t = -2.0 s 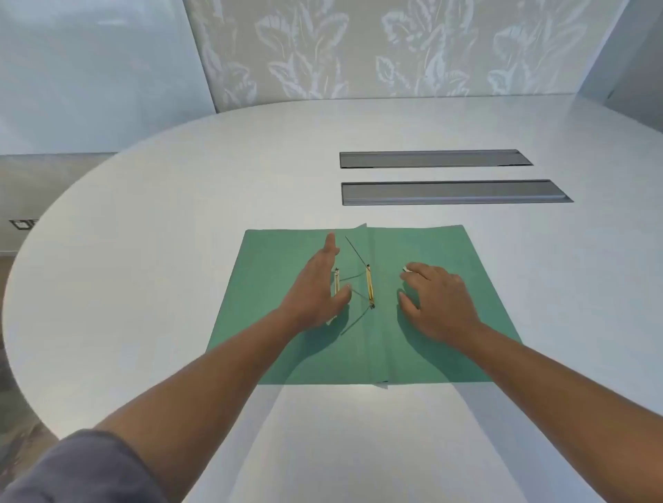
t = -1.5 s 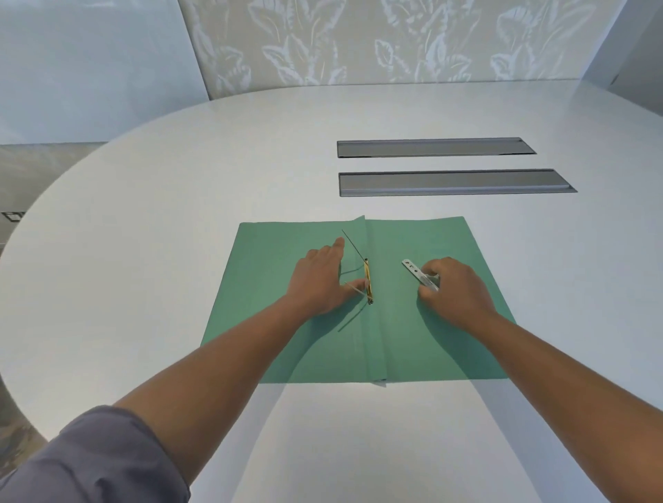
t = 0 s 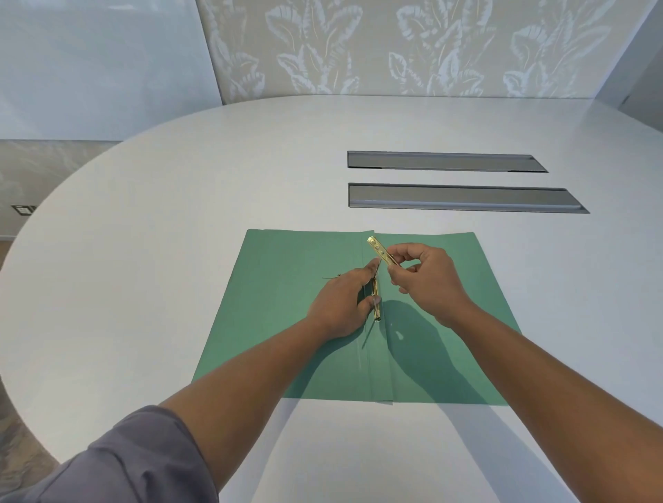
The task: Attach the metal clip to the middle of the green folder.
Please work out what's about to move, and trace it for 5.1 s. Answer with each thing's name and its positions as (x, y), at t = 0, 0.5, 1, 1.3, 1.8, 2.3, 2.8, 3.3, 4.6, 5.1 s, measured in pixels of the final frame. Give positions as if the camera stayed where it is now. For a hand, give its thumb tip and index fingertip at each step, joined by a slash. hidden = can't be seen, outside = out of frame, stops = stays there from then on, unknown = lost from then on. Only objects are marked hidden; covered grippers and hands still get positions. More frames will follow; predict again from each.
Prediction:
gold metal clip bar: (385, 255) (382, 266) (382, 284) (382, 288) (384, 288) (394, 286) (390, 279) (391, 280) (377, 300) (377, 301)
left hand: (376, 298)/(373, 265) (377, 298)/(372, 260) (376, 295)/(365, 262) (372, 294)/(369, 286) (376, 317)/(379, 314) (390, 301)/(386, 297) (388, 299)/(388, 311) (393, 302)/(390, 316) (373, 296)/(379, 282) (373, 295)/(374, 280)
right hand: (388, 264)/(384, 253) (387, 276)/(381, 263) (386, 299)/(384, 289) (403, 310)/(387, 303) (409, 317)/(389, 304) (411, 297)/(399, 281) (413, 292)/(407, 281) (410, 293)/(406, 280) (378, 302)/(380, 308) (378, 318)/(378, 318)

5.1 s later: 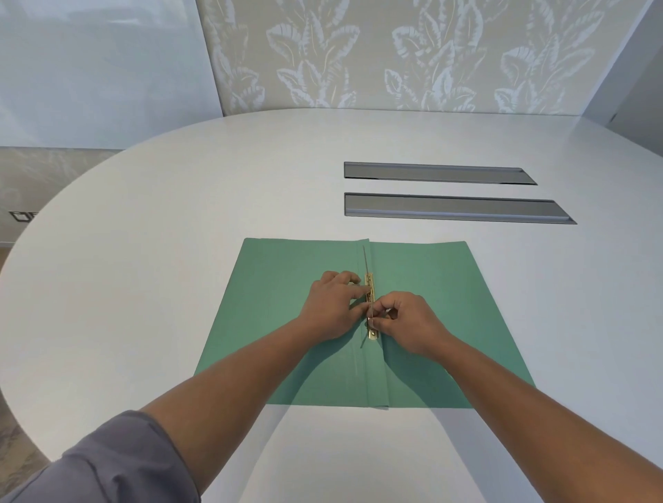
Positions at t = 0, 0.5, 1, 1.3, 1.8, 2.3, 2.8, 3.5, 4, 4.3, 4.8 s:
right hand: (371, 323)/(371, 323) (375, 319)/(375, 324) (384, 335)/(384, 340) (386, 334)/(384, 341) (372, 334)/(377, 345) (376, 348)/(379, 347) (388, 353)/(392, 355) (377, 286)/(374, 278) (372, 274)/(372, 278) (367, 273)/(366, 275) (366, 273)/(367, 273)

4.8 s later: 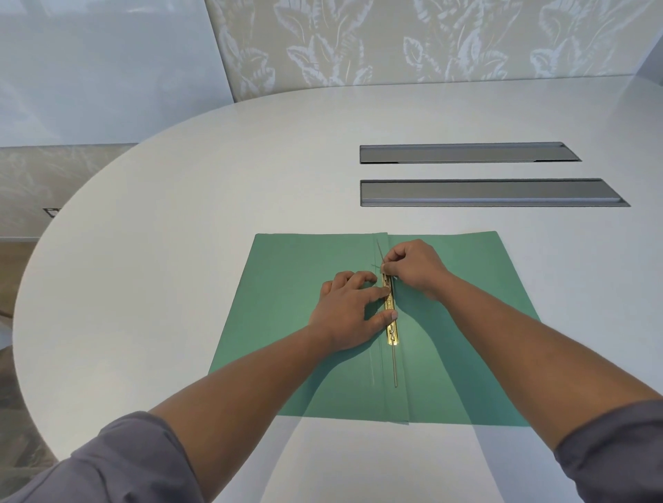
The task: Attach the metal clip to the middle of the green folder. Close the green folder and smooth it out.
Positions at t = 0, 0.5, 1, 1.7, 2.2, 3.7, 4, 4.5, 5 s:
green folder: (387, 326) (387, 326) (387, 326) (387, 326) (387, 326) (385, 329) (405, 339) (454, 316) (408, 320)
left hand: (395, 310)/(386, 289) (395, 310)/(387, 288) (394, 310)/(386, 288) (385, 305)/(386, 285) (348, 284)/(360, 279) (292, 195)/(300, 193) (391, 150)/(377, 188) (399, 276)/(405, 264) (353, 284)/(347, 274)
right hand: (384, 270)/(385, 271) (390, 267)/(391, 265) (385, 268)/(391, 262) (391, 299)/(386, 296) (394, 322)/(393, 292) (380, 322)/(380, 294) (419, 262)/(408, 256) (516, 251)/(498, 259) (446, 320)/(458, 307)

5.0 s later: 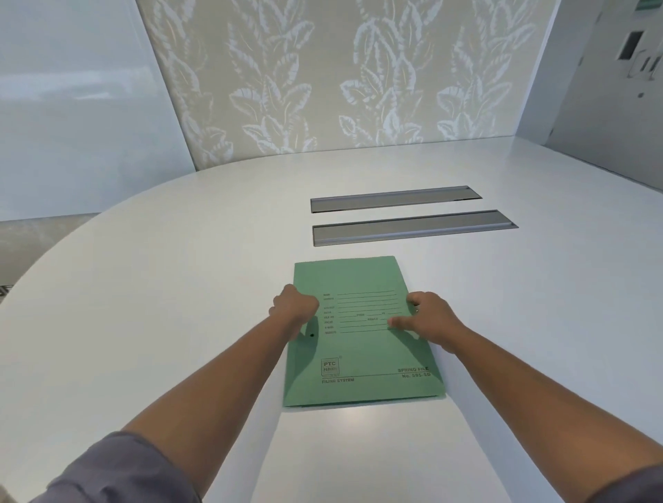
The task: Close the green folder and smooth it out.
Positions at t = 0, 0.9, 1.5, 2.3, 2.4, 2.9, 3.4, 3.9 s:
green folder: (357, 330) (350, 301) (328, 210) (276, 219) (273, 223) (272, 236) stops
left hand: (309, 306)/(304, 300) (302, 275)/(293, 268) (282, 233)/(285, 226) (239, 244)/(226, 240) (238, 244)/(220, 237) (248, 249)/(232, 241) stops
right hand: (388, 325)/(397, 314) (384, 300)/(408, 277) (380, 264)/(376, 250) (328, 249)/(331, 225) (320, 250)/(320, 228) (314, 255)/(316, 254) (312, 250)/(313, 257) (309, 249)/(310, 256)

